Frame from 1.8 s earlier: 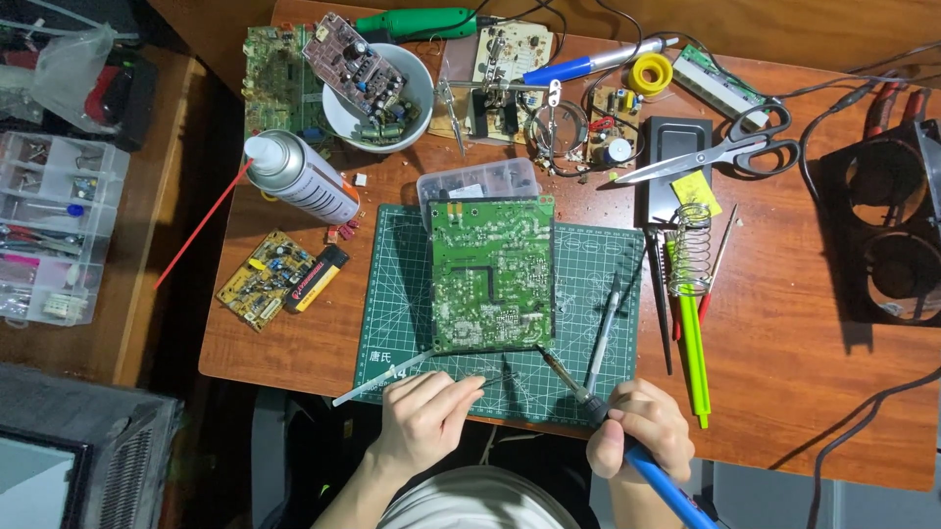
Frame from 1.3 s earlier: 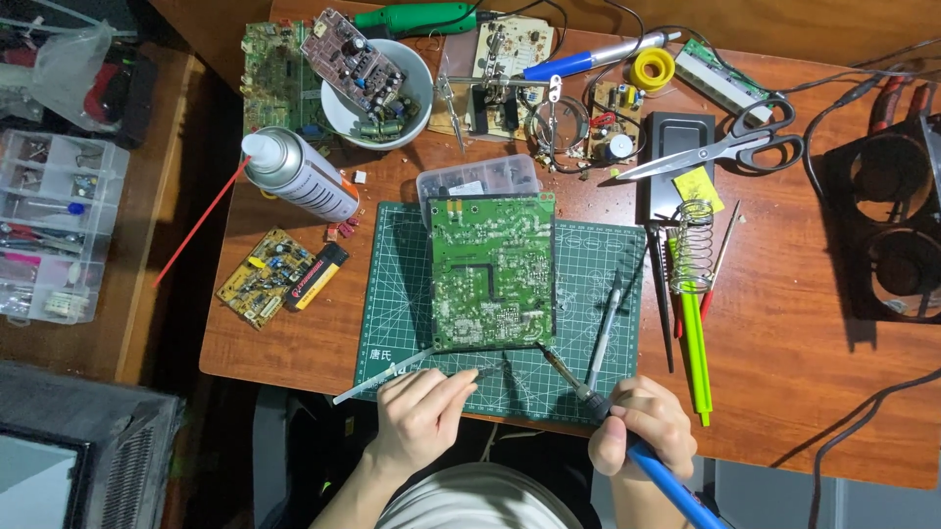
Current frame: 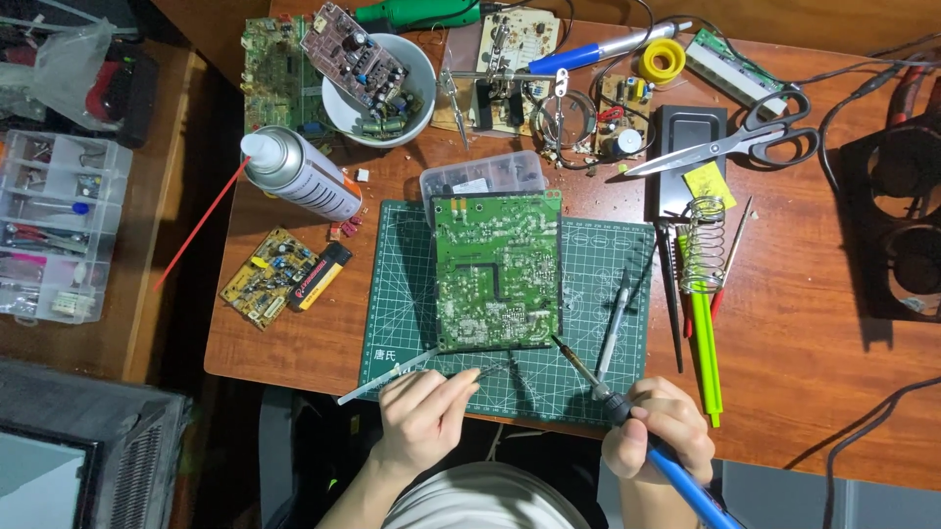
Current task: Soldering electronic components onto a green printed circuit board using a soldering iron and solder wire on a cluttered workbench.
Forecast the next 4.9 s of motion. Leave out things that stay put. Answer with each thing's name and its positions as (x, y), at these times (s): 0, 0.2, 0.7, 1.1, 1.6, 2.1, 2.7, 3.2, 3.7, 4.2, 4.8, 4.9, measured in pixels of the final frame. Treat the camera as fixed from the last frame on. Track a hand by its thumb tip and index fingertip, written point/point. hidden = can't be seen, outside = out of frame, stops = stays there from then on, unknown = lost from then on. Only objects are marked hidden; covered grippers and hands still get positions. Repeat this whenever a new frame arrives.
thin black tweezers: (476, 376) (480, 377) (490, 359) stops
left hand: (476, 381)/(477, 373) (477, 380)/(478, 372) (487, 362)/(487, 354) stops
right hand: (638, 418)/(637, 416) (636, 417)/(635, 417) (624, 411)/(625, 411) (613, 410)/(616, 410) (607, 409)/(610, 412) (610, 408)/(611, 413) (604, 404)/(606, 409) (606, 404)/(607, 408) (607, 404)/(609, 408) (610, 403)/(612, 408) (601, 399)/(604, 404) (600, 400)/(604, 404)

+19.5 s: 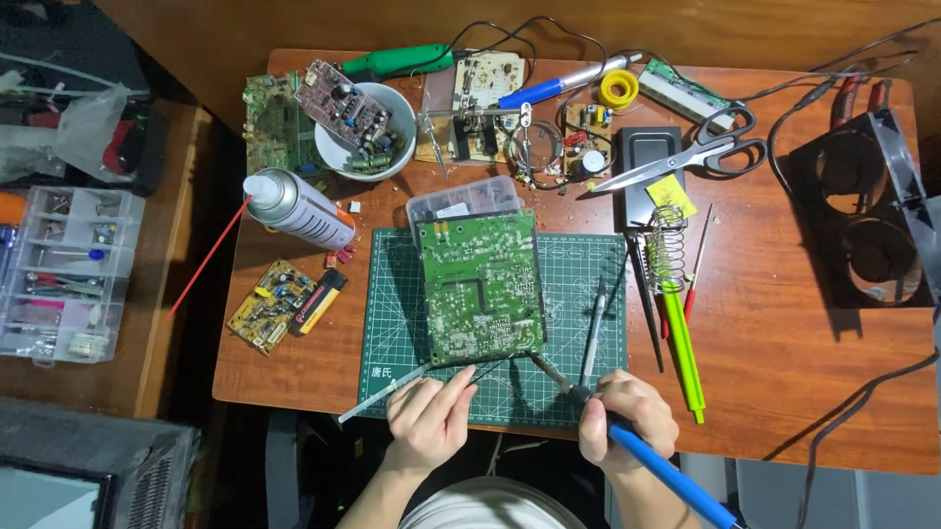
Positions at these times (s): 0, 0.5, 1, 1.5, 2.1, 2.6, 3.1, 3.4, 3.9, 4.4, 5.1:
right hand: (594, 399)/(597, 409) (592, 396)/(595, 402) (588, 396)/(593, 401) (612, 408)/(616, 408) (594, 400)/(597, 408) stops

